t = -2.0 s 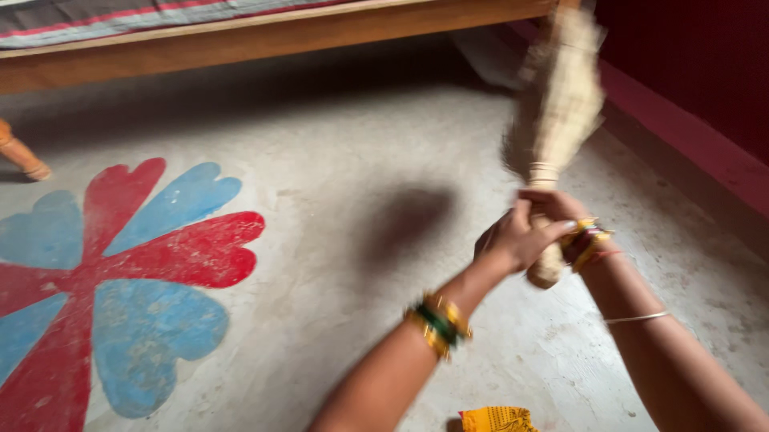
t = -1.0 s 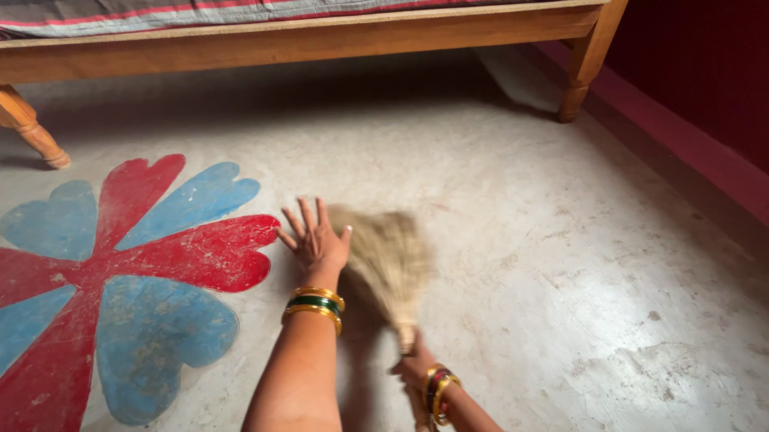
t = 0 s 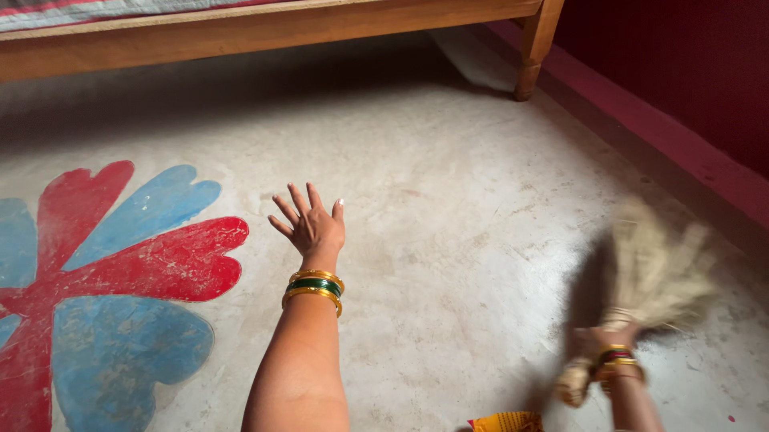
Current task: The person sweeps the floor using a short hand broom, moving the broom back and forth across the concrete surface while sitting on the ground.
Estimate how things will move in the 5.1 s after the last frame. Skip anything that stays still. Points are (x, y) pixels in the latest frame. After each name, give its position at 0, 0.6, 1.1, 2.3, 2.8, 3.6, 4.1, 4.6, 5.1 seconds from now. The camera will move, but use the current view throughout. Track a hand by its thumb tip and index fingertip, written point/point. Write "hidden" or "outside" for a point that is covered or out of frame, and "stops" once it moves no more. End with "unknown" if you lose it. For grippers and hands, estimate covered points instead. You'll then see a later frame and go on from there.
short straw hand broom: (634, 298) (324, 324) (648, 253) (513, 228) (685, 319) (422, 248) (692, 313) (383, 308) (480, 230)
left hand: (341, 203)/(308, 183) (325, 207)/(292, 183) (347, 206)/(317, 181) (339, 205)/(302, 176) (354, 209)/(321, 184) (341, 202)/(308, 178) (363, 206)/(332, 184) (350, 209)/(319, 184) (351, 199)/(318, 170)
right hand: (575, 332)/(630, 324) (369, 396)/(361, 335) (591, 289)/(642, 277) (493, 282)/(492, 281) (612, 325)/(671, 327) (435, 310)/(444, 280) (622, 314)/(674, 319) (399, 379)/(406, 323) (471, 290)/(489, 260)

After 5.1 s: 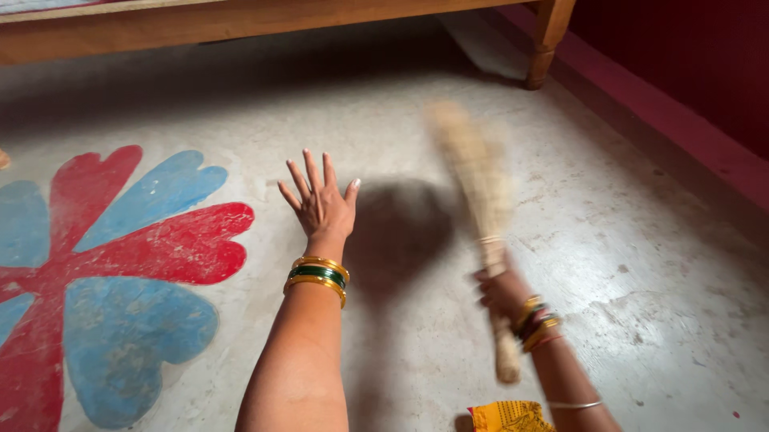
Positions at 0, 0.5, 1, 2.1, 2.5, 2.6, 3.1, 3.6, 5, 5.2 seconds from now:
short straw hand broom: (487, 218) (691, 300) (372, 311) (550, 272) (370, 311) (369, 291) (681, 258) (548, 274) (538, 270) (420, 285)
left hand: (355, 183)/(323, 154) (370, 190)/(340, 163) (374, 196)/(348, 166) (382, 194)/(357, 166) (374, 193)/(349, 164) (376, 186)/(349, 155) (382, 192)/(356, 161) (390, 194)/(366, 163) stops
right hand: (476, 278)/(495, 249) (617, 318)/(679, 318) (405, 377)/(403, 320) (508, 311)/(562, 277) (397, 376)/(396, 319) (390, 357)/(393, 302) (613, 287)/(676, 278) (510, 308)/(529, 292) (502, 314)/(548, 295) (419, 338)/(439, 305)

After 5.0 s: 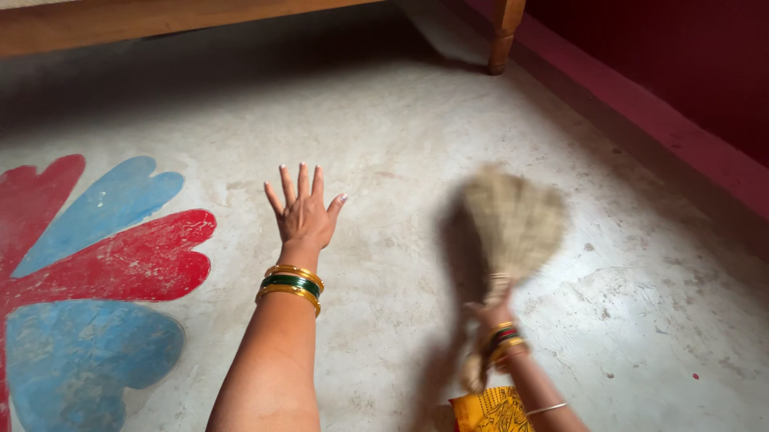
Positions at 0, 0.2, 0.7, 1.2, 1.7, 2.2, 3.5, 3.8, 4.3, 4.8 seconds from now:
short straw hand broom: (505, 258) (388, 282) (433, 222) (622, 267) (351, 300) (522, 213) (388, 250) (576, 225) (484, 257) (361, 279)
left hand: (344, 196)/(317, 166) (343, 197)/(317, 168) (333, 188)/(304, 156) (346, 198)/(321, 170) (344, 200)/(320, 170) (351, 193)/(325, 166) (334, 187)/(307, 160) (336, 195)/(310, 168) (346, 197)/(320, 170) (335, 193)/(307, 165)
right hand: (472, 304)/(516, 282) (390, 336)/(408, 301) (432, 272)/(444, 251) (573, 295)/(620, 276) (375, 367)/(377, 311) (484, 259)/(515, 241) (408, 316)/(415, 265) (535, 265)/(577, 245) (456, 306)/(498, 267) (384, 344)/(384, 285)

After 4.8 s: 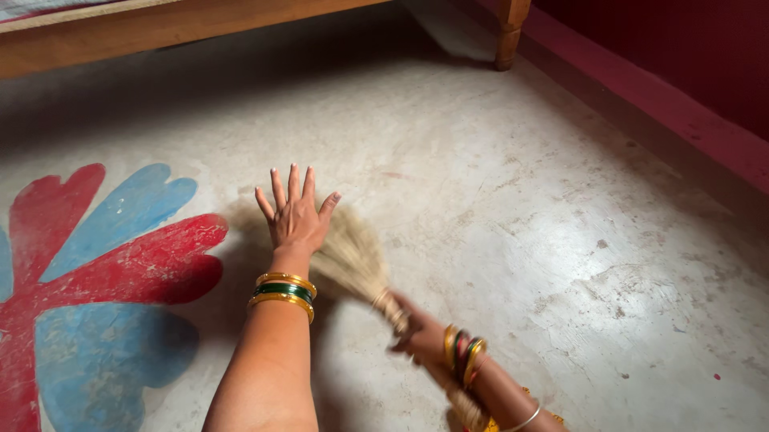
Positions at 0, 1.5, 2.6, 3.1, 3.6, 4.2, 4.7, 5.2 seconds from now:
short straw hand broom: (367, 282) (453, 215) (369, 296) (542, 206) (573, 246) (346, 324) (577, 222) (477, 249)
right hand: (391, 348)/(390, 287) (466, 269)/(456, 252) (388, 369)/(400, 319) (493, 260)/(504, 258) (519, 297)/(561, 278) (373, 395)/(373, 330) (527, 276)/(565, 257) (455, 320)/(494, 284)

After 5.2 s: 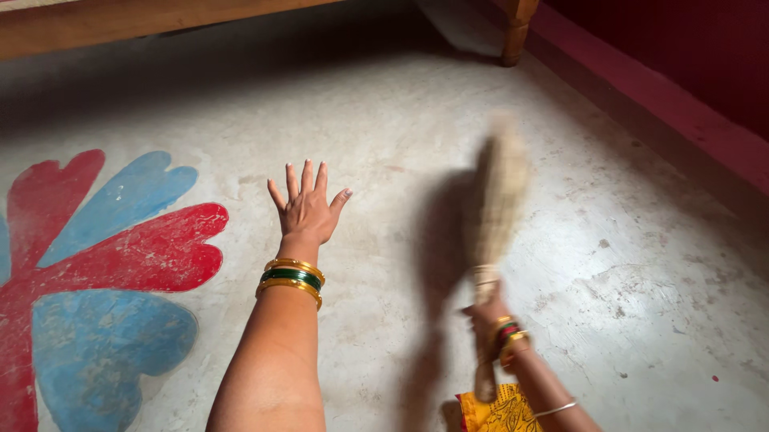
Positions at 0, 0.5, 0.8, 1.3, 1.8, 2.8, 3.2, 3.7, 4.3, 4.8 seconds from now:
short straw hand broom: (489, 242) (366, 294) (507, 208) (613, 244) (361, 289) (500, 242) (295, 271) (484, 137) (404, 206) (240, 214)
right hand: (464, 311)/(505, 278) (389, 365)/(389, 311) (488, 267)/(487, 257) (555, 282)/(584, 276) (391, 370)/(398, 308) (506, 301)/(521, 256) (355, 320)/(356, 277) (471, 189)/(472, 197) (405, 270)/(416, 244) (300, 273)/(294, 247)

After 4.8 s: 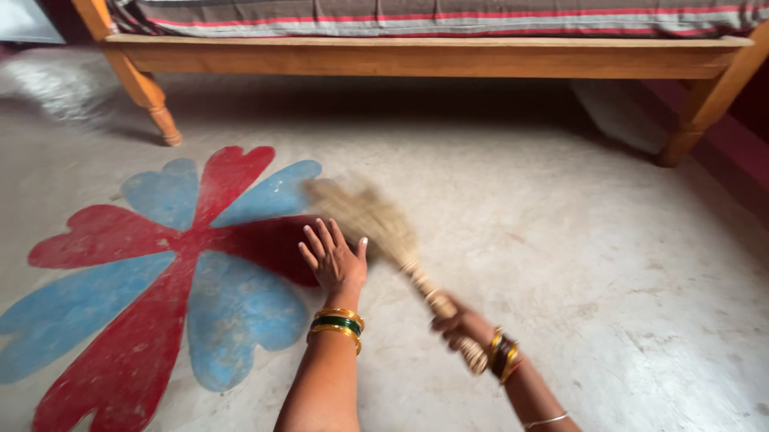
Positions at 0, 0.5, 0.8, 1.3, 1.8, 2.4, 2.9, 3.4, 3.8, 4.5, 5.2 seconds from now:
short straw hand broom: (399, 254) (704, 326) (638, 317) (393, 301) (584, 248) (589, 312) (317, 288) (609, 266) (670, 343) (391, 238) (493, 245)
left hand: (363, 239)/(328, 218) (360, 239)/(327, 220) (401, 242)/(374, 217) (392, 246)/(369, 215) (396, 239)/(371, 209) (430, 243)/(406, 215) (391, 233)/(368, 201) (379, 237)/(354, 209) (424, 242)/(402, 214) (384, 219)/(337, 207) (499, 293)/(474, 257)
right hand: (439, 327)/(433, 298) (645, 296)/(663, 301) (590, 337)/(620, 323) (431, 380)/(428, 326) (570, 288)/(558, 286) (548, 360)/(579, 341) (386, 379)/(385, 329) (568, 301)/(591, 292) (583, 361)/(604, 345) (404, 314)/(402, 277) (659, 286)/(686, 249)

